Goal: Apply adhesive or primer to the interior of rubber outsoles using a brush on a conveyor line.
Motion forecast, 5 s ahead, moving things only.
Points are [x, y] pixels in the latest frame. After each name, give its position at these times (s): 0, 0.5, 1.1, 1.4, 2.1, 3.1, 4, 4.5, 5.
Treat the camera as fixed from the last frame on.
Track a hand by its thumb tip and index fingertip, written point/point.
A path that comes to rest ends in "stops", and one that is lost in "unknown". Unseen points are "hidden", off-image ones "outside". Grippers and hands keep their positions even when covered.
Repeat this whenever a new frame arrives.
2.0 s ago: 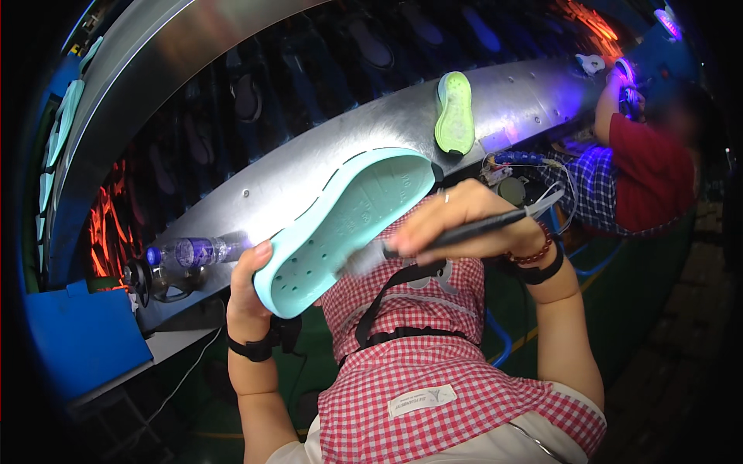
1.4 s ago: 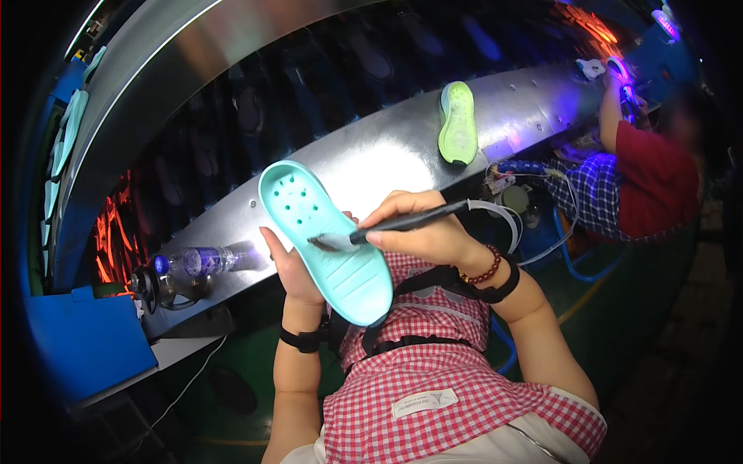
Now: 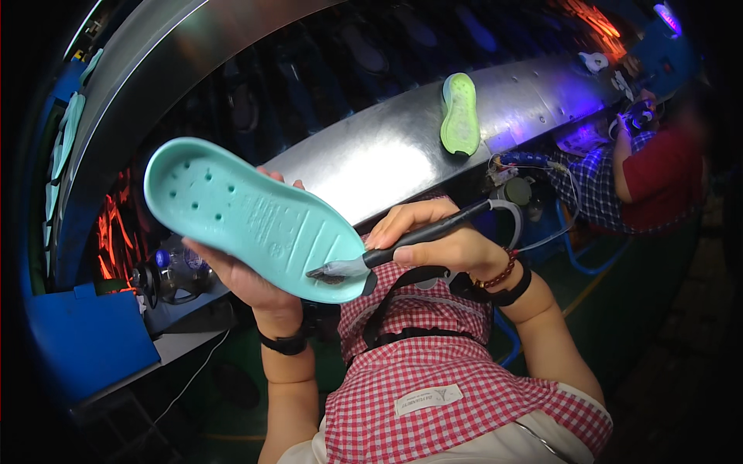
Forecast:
black-handled glue brush: [401, 246] [393, 252] [405, 285] [422, 271] [442, 234] [403, 211] [429, 169] [440, 162] [452, 164]
turquoise rubber outsole: [258, 220] [277, 172] [300, 158] [376, 209] [357, 234] [321, 195] [81, 105] stops
left hand: [182, 250]/[234, 172] [235, 239]/[274, 183] [238, 211]/[289, 165] [309, 208]/[340, 186] [314, 235]/[338, 220] [275, 222]/[309, 199] outside outside [176, 11]/[165, 1]
right hand: [396, 260]/[377, 246] [382, 271]/[368, 256] [395, 305]/[382, 296] [418, 284]/[399, 283] [439, 246]/[414, 240] [378, 218]/[366, 202] [435, 168]/[421, 161] [443, 164]/[433, 157] [445, 171]/[441, 157]

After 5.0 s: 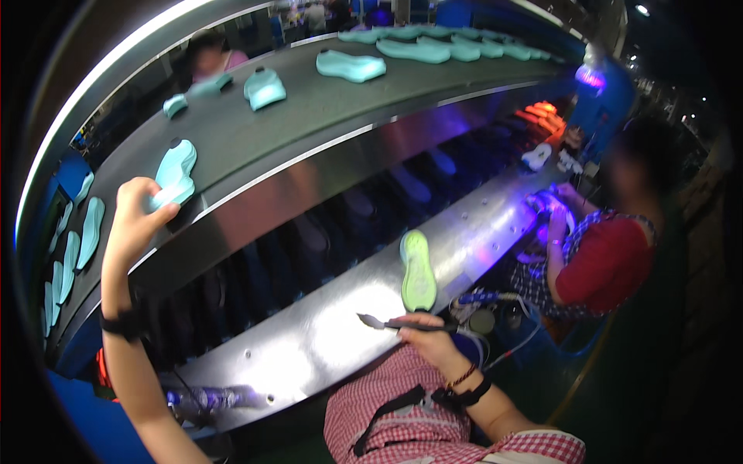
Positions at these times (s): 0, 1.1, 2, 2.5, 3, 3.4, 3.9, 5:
black-handled glue brush: [406, 325] [326, 359] [356, 408] [365, 390] [358, 406] [385, 422] [388, 403] [383, 412]
turquoise rubber outsole: [173, 176] [329, 383] [289, 386] [264, 385] [287, 349] [340, 368] [337, 394] [303, 393]
left hand: [165, 207]/[155, 192] [281, 380]/[312, 356] [248, 390]/[284, 358] [215, 404]/[241, 354] [266, 392]/[297, 362] [290, 389]/[321, 375] [290, 409]/[321, 392] [245, 389]/[292, 354]
right hand: [401, 332]/[396, 320] [317, 369]/[310, 358] [351, 420]/[338, 412] [361, 407]/[348, 397] [354, 415]/[340, 405] [378, 431]/[363, 429] [392, 412]/[376, 412] [372, 425]/[364, 419]

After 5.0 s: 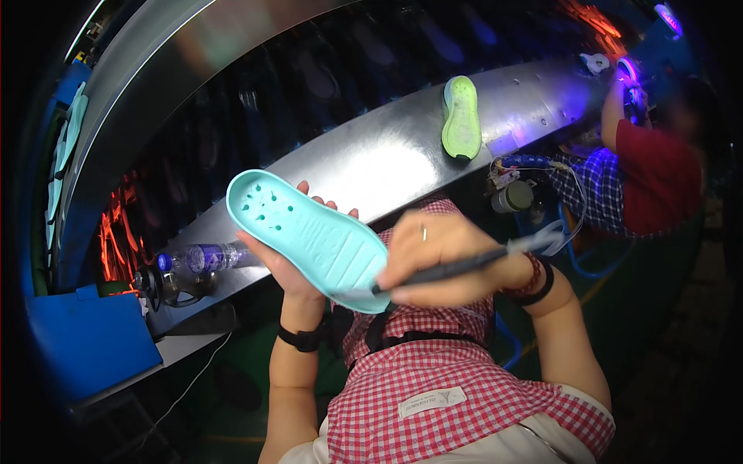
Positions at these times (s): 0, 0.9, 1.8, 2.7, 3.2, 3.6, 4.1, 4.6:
black-handled glue brush: [420, 275] [424, 265] [409, 263] [457, 273] [456, 242] [428, 178] [463, 190] [451, 194]
turquoise rubber outsole: [311, 240] [262, 228] [288, 155] [386, 244] [361, 235] [356, 206] [136, 140] [69, 123]
left hand: [236, 236]/[304, 186] [176, 261]/[223, 174] [232, 231]/[286, 174] [339, 241]/[365, 238] [321, 242]/[340, 226] [310, 226]/[345, 210] [102, 209]/[140, 148] unknown
right hand: [400, 293]/[393, 282] [414, 286]/[399, 276] [393, 286]/[379, 276] [448, 286]/[427, 286] [453, 258]/[432, 254] [419, 187]/[408, 176] [481, 189]/[465, 178] [462, 191]/[450, 183]

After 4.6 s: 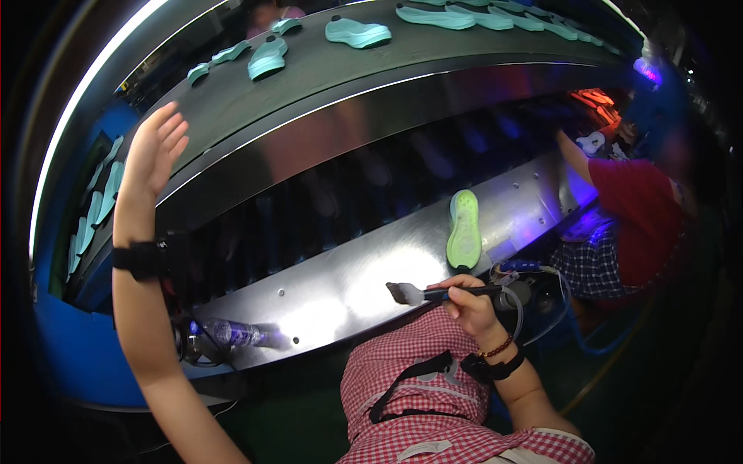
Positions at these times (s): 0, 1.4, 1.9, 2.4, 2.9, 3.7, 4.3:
black-handled glue brush: [443, 293] [435, 273] [372, 275] [391, 289] [391, 351] [383, 324] [408, 341]
turquoise rubber outsole: [268, 57] [290, 287] [363, 317] [354, 320] [319, 309] [301, 264] [377, 305]
left hand: [163, 103]/[172, 106] [244, 298]/[303, 275] [315, 308]/[355, 287] [308, 305]/[356, 289] [277, 311]/[326, 283] [267, 321]/[308, 281] [327, 310]/[360, 307]
right hand: [453, 290]/[442, 284] [441, 278]/[433, 262] [358, 284]/[354, 273] [377, 298]/[371, 286] [378, 366]/[364, 353] [384, 330]/[375, 318] [411, 357]/[392, 351]

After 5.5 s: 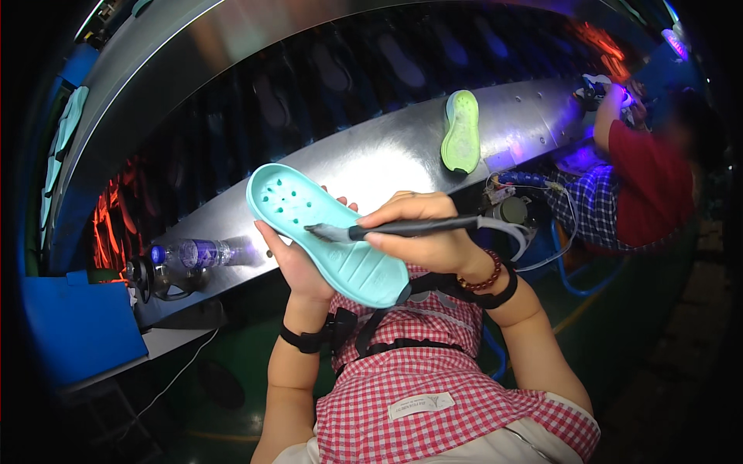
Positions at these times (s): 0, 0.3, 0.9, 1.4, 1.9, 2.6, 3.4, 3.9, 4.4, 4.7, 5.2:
black-handled glue brush: [392, 229] [416, 290] [422, 289] [398, 249] [407, 245] [421, 305] [452, 259] [413, 218] [442, 210] [447, 176] [455, 169]
turquoise rubber outsole: [329, 235] [299, 233] [267, 231] [263, 196] [283, 157] [319, 145] [375, 223] [372, 194] [328, 141] outside outside
left hand: [259, 220]/[314, 182] [223, 237]/[288, 184] [186, 255]/[236, 175] [200, 234]/[256, 165] [233, 222]/[290, 166] [256, 191]/[313, 159] [337, 211]/[358, 221] [328, 198]/[360, 195] [264, 158]/[312, 140] [132, 32]/[172, 1] outside
right hand: [376, 240]/[366, 223] [402, 302]/[395, 295] [404, 308]/[387, 299] [402, 254]/[388, 238] [394, 264]/[386, 245] [408, 325]/[398, 319] [454, 264]/[431, 264] [410, 233]/[391, 218] [458, 216]/[444, 199] [456, 177]/[440, 167] [461, 169]/[452, 161]

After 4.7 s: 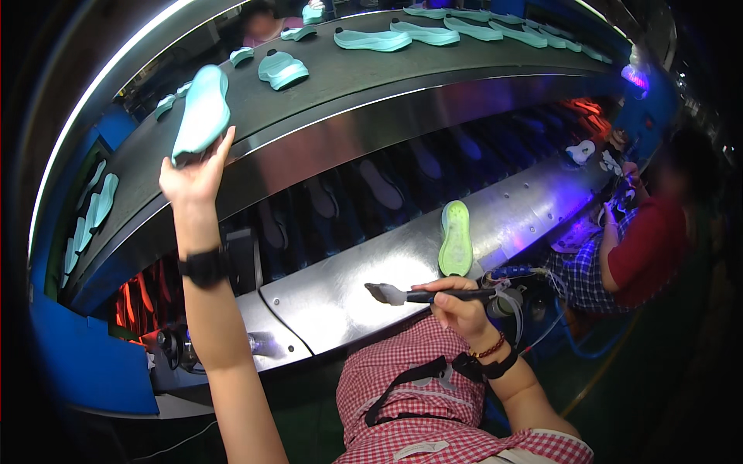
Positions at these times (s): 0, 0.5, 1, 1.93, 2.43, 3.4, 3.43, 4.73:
black-handled glue brush: [431, 296] [444, 283] [468, 278] [364, 301] [392, 302] [400, 351] [402, 359] [417, 360]
turquoise rubber outsole: [282, 68] [286, 66] [246, 140] [362, 330] [361, 333] [300, 317] [298, 319] [389, 332]
left hand: [167, 152]/[198, 126] [307, 90]/[282, 60] [212, 158]/[221, 148] [316, 319]/[351, 298] [309, 321]/[347, 299] [240, 335]/[282, 281] [239, 335]/[281, 280] [348, 339]/[376, 326]
right hand: [438, 296]/[424, 289] [449, 281]/[441, 275] [468, 284]/[465, 270] [354, 309]/[351, 297] [377, 322]/[372, 307] [391, 366]/[383, 357] [395, 368]/[387, 358] [418, 372]/[404, 367]

